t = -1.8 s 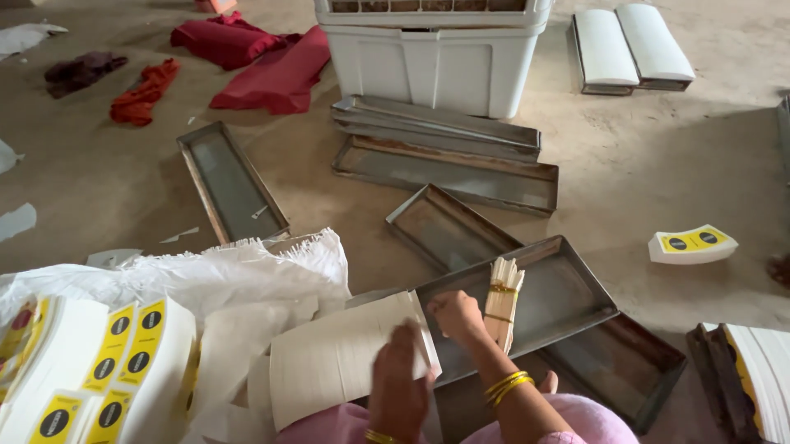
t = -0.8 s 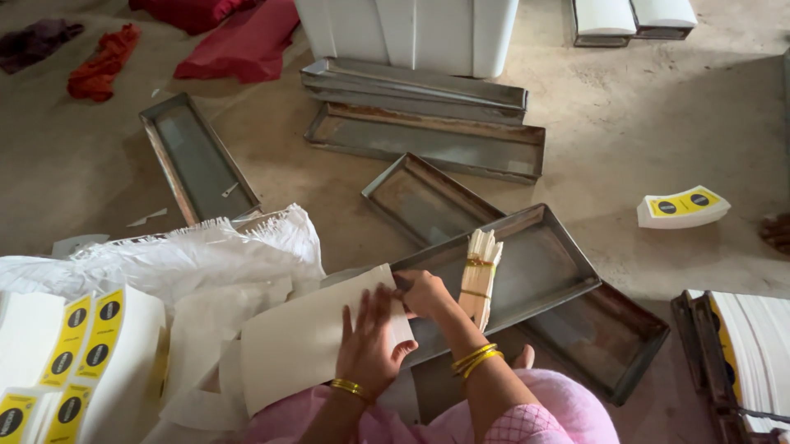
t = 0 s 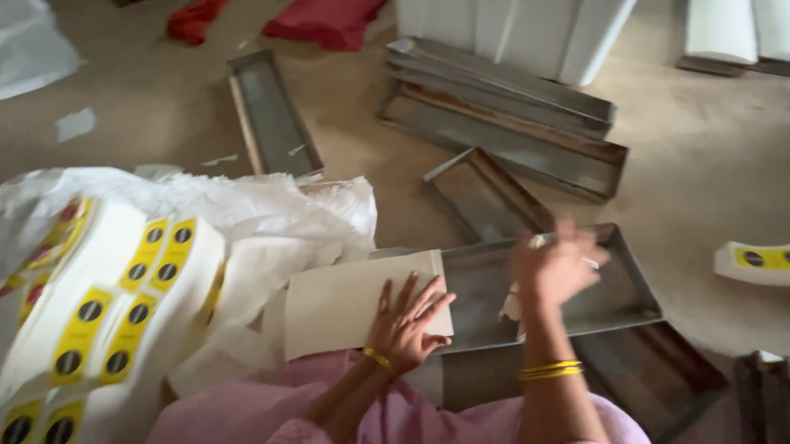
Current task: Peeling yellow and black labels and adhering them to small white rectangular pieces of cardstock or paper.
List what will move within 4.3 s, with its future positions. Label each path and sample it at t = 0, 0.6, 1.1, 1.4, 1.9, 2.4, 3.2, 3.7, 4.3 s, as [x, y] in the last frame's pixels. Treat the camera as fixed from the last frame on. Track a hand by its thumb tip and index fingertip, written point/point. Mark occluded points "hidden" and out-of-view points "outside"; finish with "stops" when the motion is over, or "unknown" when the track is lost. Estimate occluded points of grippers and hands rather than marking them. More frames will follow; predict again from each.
tied bundle of cream paper strips: [523, 286] [476, 285] [491, 299] [499, 308] [495, 285] stops
small stack of yellow and black labels: [175, 253] [175, 253] [175, 253] [165, 261] [135, 246] [151, 247] [150, 244] [164, 225] [160, 418]
left hand: [448, 341]/[446, 290] [441, 327]/[436, 279] [223, 279]/[197, 260] [210, 267]/[178, 243] [191, 253]/[173, 246] [155, 266]/[149, 246] [197, 266]/[174, 235] [190, 266]/[177, 244] [259, 397]/[253, 379]
right hand: [511, 239]/[530, 227] [462, 262]/[506, 232] [484, 246]/[509, 222] [485, 260]/[491, 241] [184, 221]/[179, 239] [196, 226]/[209, 234] [184, 227]/[198, 230] [223, 197]/[227, 198] [274, 409]/[272, 350]

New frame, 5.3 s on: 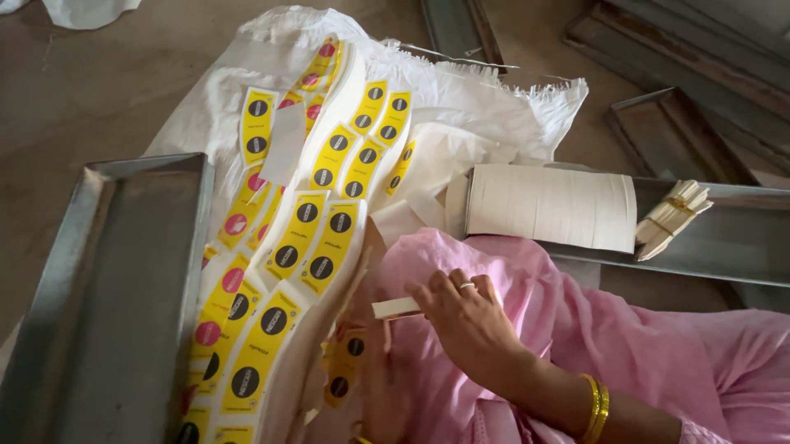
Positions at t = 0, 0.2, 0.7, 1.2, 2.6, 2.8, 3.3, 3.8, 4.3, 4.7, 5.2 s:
tied bundle of cream paper strips: [671, 218] [671, 218] [696, 216] [721, 213] outside outside [774, 257] [704, 250] [733, 247] stops
small stack of yellow and black labels: [400, 308] [396, 311] [671, 164] outside [678, 223] [682, 227] hidden hidden hidden hidden hidden
small stack of yellow and black labels: hidden hidden hidden hidden hidden hidden hidden [420, 177] [420, 177] [402, 192] [375, 172]
left hand: [394, 343]/[373, 297] [385, 349]/[385, 315] [534, 264]/[531, 233] [714, 237]/[719, 190] [700, 269]/[698, 208] [710, 261]/[695, 198] [677, 238]/[694, 178] [521, 184]/[515, 160] [376, 145]/[379, 155] [372, 149]/[376, 151] [347, 158]/[366, 128]
right hand: [438, 316]/[415, 285] [440, 315]/[416, 282] [682, 204]/[680, 191] outside [674, 200]/[659, 199] [677, 201]/[661, 200] [726, 217]/[764, 202] [730, 219]/[762, 201] [658, 207]/[664, 187] [374, 190]/[381, 175] [373, 168]/[373, 178]

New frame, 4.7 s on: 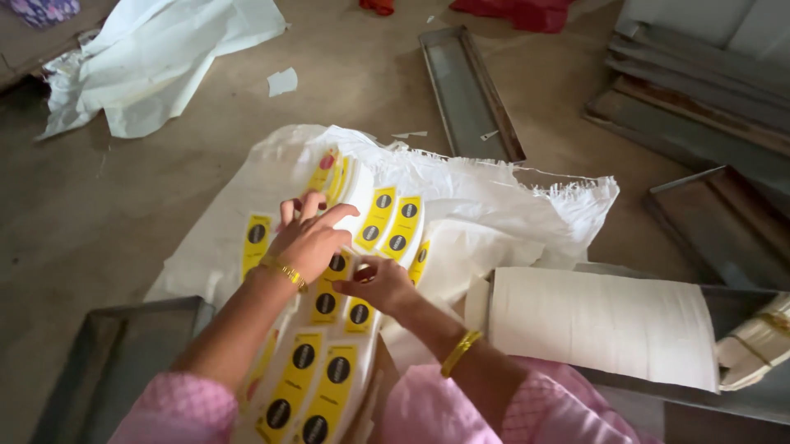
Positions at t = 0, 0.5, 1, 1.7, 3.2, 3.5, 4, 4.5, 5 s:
tied bundle of cream paper strips: [755, 342] [755, 342] [755, 342] [755, 342] outside outside outside outside outside
small stack of yellow and black labels: [363, 294] [344, 268] [405, 418] outside outside outside [763, 330] outside hidden
left hand: [338, 247]/[343, 248] [297, 272]/[313, 243] [384, 441]/[368, 380] outside outside outside [714, 344]/[717, 325] [777, 397]/[776, 326] [772, 412]/[777, 350]
right hand: [345, 284]/[356, 264] [350, 256]/[353, 263] [399, 405]/[395, 395] outside outside outside [724, 317]/[717, 316] [727, 303]/[715, 303] [781, 298]/[780, 295]

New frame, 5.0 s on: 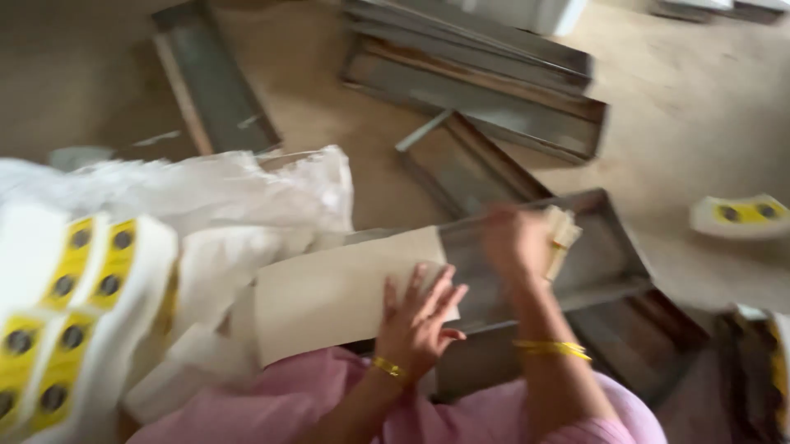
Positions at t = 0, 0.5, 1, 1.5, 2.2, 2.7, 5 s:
tied bundle of cream paper strips: [554, 243] [495, 265] [482, 273] [466, 281] [475, 278] [477, 278] [508, 270]
left hand: [466, 336]/[460, 283] [403, 299]/[397, 267] [12, 331]/[47, 310] outside/[34, 318] outside/[31, 320] [2, 344]/[36, 338] [1, 227]/[17, 198]
right hand: [479, 233]/[484, 229] [514, 226]/[536, 219] unknown

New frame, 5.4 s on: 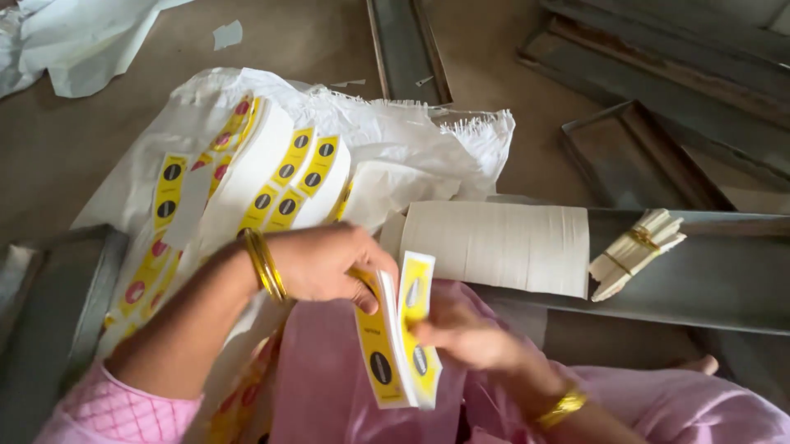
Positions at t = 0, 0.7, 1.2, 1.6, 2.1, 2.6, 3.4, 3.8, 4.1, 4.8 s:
small stack of yellow and black labels: [393, 333] [348, 373] [344, 354] [342, 349] [347, 343] [328, 360] [264, 359] [286, 362] [268, 424] outside
left hand: [364, 315]/[382, 303] [332, 329]/[328, 314] [324, 321]/[316, 311] [332, 347]/[314, 319] [328, 342]/[332, 319] [315, 383]/[300, 352] [223, 377]/[172, 345] [222, 368]/[213, 331] [213, 404]/[223, 368] [173, 438]/[172, 383]
right hand: [419, 325]/[394, 296] [365, 360]/[365, 351] [362, 348]/[363, 351] [366, 344]/[359, 346] [388, 305]/[389, 301] [353, 353]/[357, 319] [313, 356]/[299, 320] [322, 364]/[319, 332] outside/[315, 388] outside

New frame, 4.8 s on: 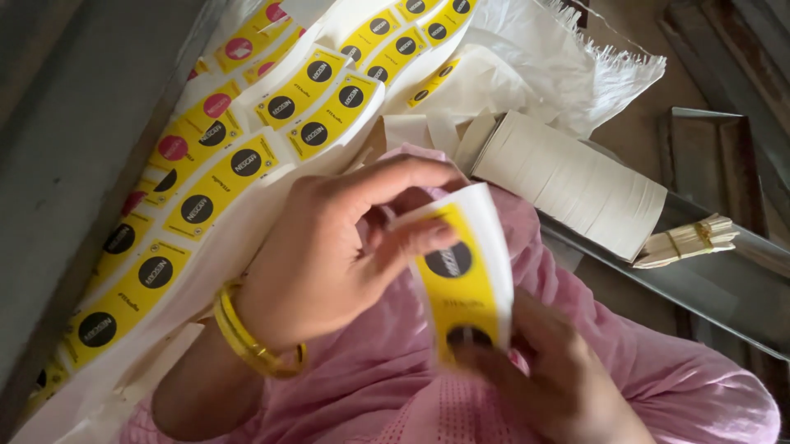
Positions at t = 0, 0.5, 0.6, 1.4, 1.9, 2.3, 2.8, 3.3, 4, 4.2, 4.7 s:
tied bundle of cream paper strips: [686, 242] [686, 242] [686, 242] [686, 242] [686, 242] outside outside stops
small stack of yellow and black labels: [459, 290] [439, 246] [441, 246] [442, 244] outside outside outside [670, 257] [702, 247] stops
left hand: [450, 234]/[454, 182] [419, 257]/[433, 201] [420, 262]/[424, 203] [405, 233]/[397, 216] [622, 214]/[632, 203] [759, 287]/outside outside [667, 244]/[677, 237] [689, 292]/[736, 257] [679, 287]/[722, 264] [664, 277]/[699, 264]
right hand: [466, 349]/[465, 311] [457, 265]/[462, 237] [457, 264]/[458, 238] [474, 277]/[472, 246] [786, 224]/outside outside outside [687, 270]/[679, 266] [690, 231]/[689, 220] [689, 230]/[688, 221] [694, 230]/[694, 218]

